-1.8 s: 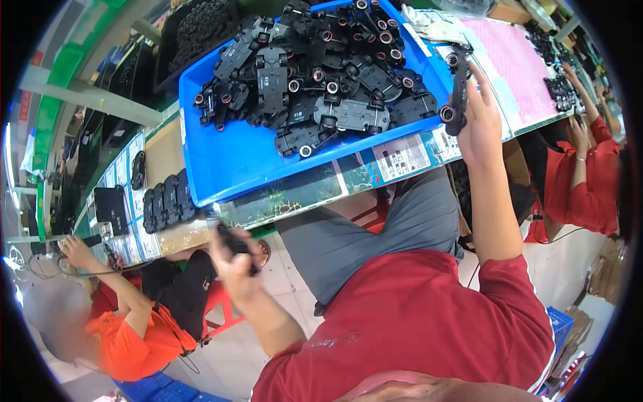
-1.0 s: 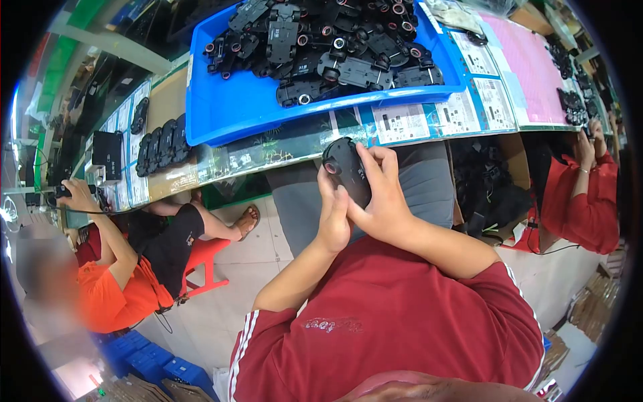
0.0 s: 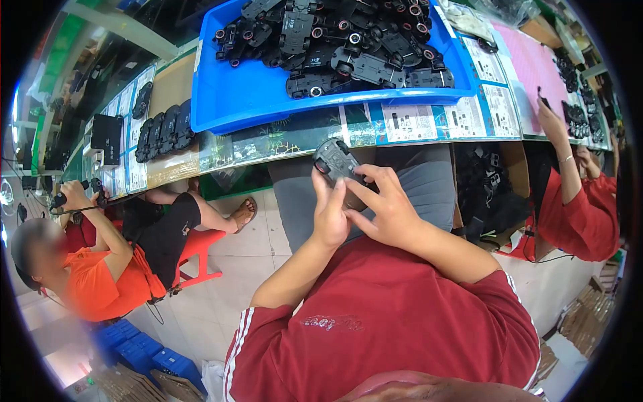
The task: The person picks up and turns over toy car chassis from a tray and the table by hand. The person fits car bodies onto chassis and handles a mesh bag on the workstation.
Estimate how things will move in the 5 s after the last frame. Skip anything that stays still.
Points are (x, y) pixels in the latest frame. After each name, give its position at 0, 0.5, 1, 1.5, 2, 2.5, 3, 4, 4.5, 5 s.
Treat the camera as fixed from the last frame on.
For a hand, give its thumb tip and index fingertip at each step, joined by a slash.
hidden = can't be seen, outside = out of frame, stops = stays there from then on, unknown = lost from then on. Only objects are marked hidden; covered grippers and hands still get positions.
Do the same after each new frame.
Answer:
black toy car chassis with wheels: (342, 171) (330, 170) (315, 167) (257, 172) (146, 100) (159, 85) stops
black toy car chassis with wheels: hidden (516, 104) (516, 104) (516, 104) (516, 104) (516, 104) (516, 104) (493, 98) (483, 90) (489, 100)
black toy car body: hidden (516, 104) (516, 104) (516, 104) (516, 104) (516, 104) (516, 104) (492, 99) (517, 104) (517, 104)
left hand: (341, 179)/(333, 154) (328, 173)/(317, 148) (329, 176)/(304, 146) (267, 186)/(240, 150) (148, 101)/(142, 102) (150, 95)/(137, 97) (198, 129)/(185, 124) (232, 128)/(212, 113) stops
right hand: (356, 210)/(353, 179) (375, 203)/(369, 179) (373, 190)/(368, 171) (418, 124)/(416, 125) (437, 112)/(436, 110) (437, 114)/(437, 112) (466, 73)/(469, 63) (516, 89)/(517, 85) (482, 107)/(492, 92) (491, 119)/(505, 109)

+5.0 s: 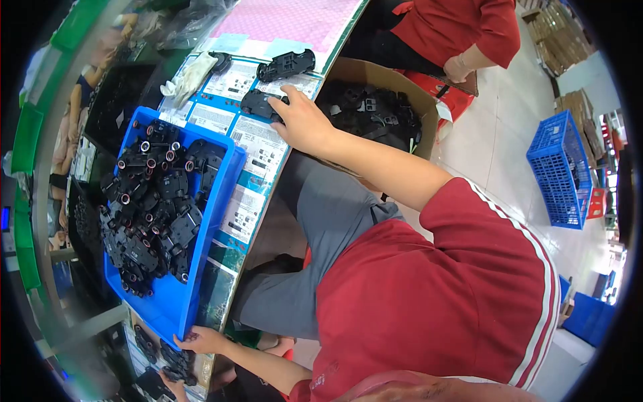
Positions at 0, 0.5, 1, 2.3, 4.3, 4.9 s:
black toy car chassis with wheels: (265, 106) (278, 102) (290, 64) (235, 307) hidden hidden
black toy car body: (286, 65) (286, 65) (288, 69) (235, 310) hidden hidden
black mesh bag with green cords: hidden hidden hidden (342, 153) (342, 153) (274, 143)
left hand: (188, 329)/(173, 333) (190, 329)/(175, 333) (190, 329)/(174, 333) (232, 312)/(225, 295) (188, 381)/(185, 381) (182, 383)/(185, 391)
right hand: (275, 124)/(272, 101) (286, 113)/(281, 93) (301, 73)/(286, 56) (297, 279)/(274, 263) (300, 252)/(295, 247) (258, 156)/(255, 105)

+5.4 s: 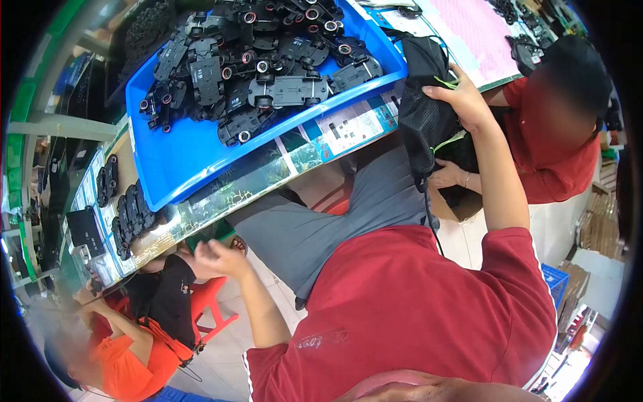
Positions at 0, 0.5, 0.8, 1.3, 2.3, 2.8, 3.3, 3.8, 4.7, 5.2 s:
black mesh bag with green cords: (426, 100) (441, 64) (423, 69) stops
left hand: (209, 243)/(200, 244) (251, 215)/(242, 210) (254, 215)/(245, 210) (255, 213)/(248, 211) (264, 205)/(260, 204) (268, 201)/(256, 195) (272, 175)/(260, 165) (259, 184)/(248, 174) (259, 187)/(253, 181) (256, 186)/(251, 185)
right hand: (428, 89)/(438, 67) (447, 35)/(457, 24) (416, 37)/(426, 30) (404, 53)/(408, 35) (336, 231)/(326, 215) (342, 212)/(335, 197) (337, 165)/(332, 153) (344, 143)/(340, 126) unknown

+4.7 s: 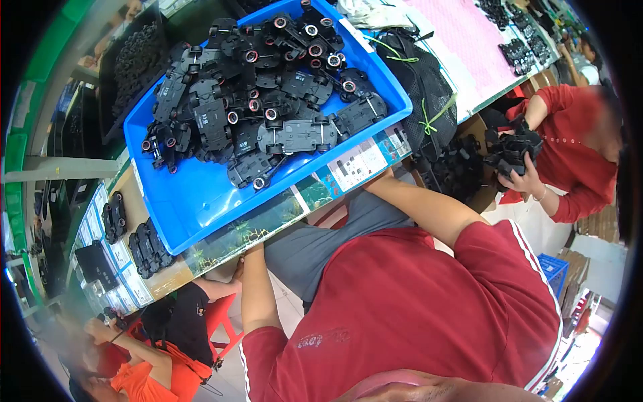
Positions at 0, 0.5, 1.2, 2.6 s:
black mesh bag with green cords: (422, 95) (422, 95) (417, 89) (439, 139)

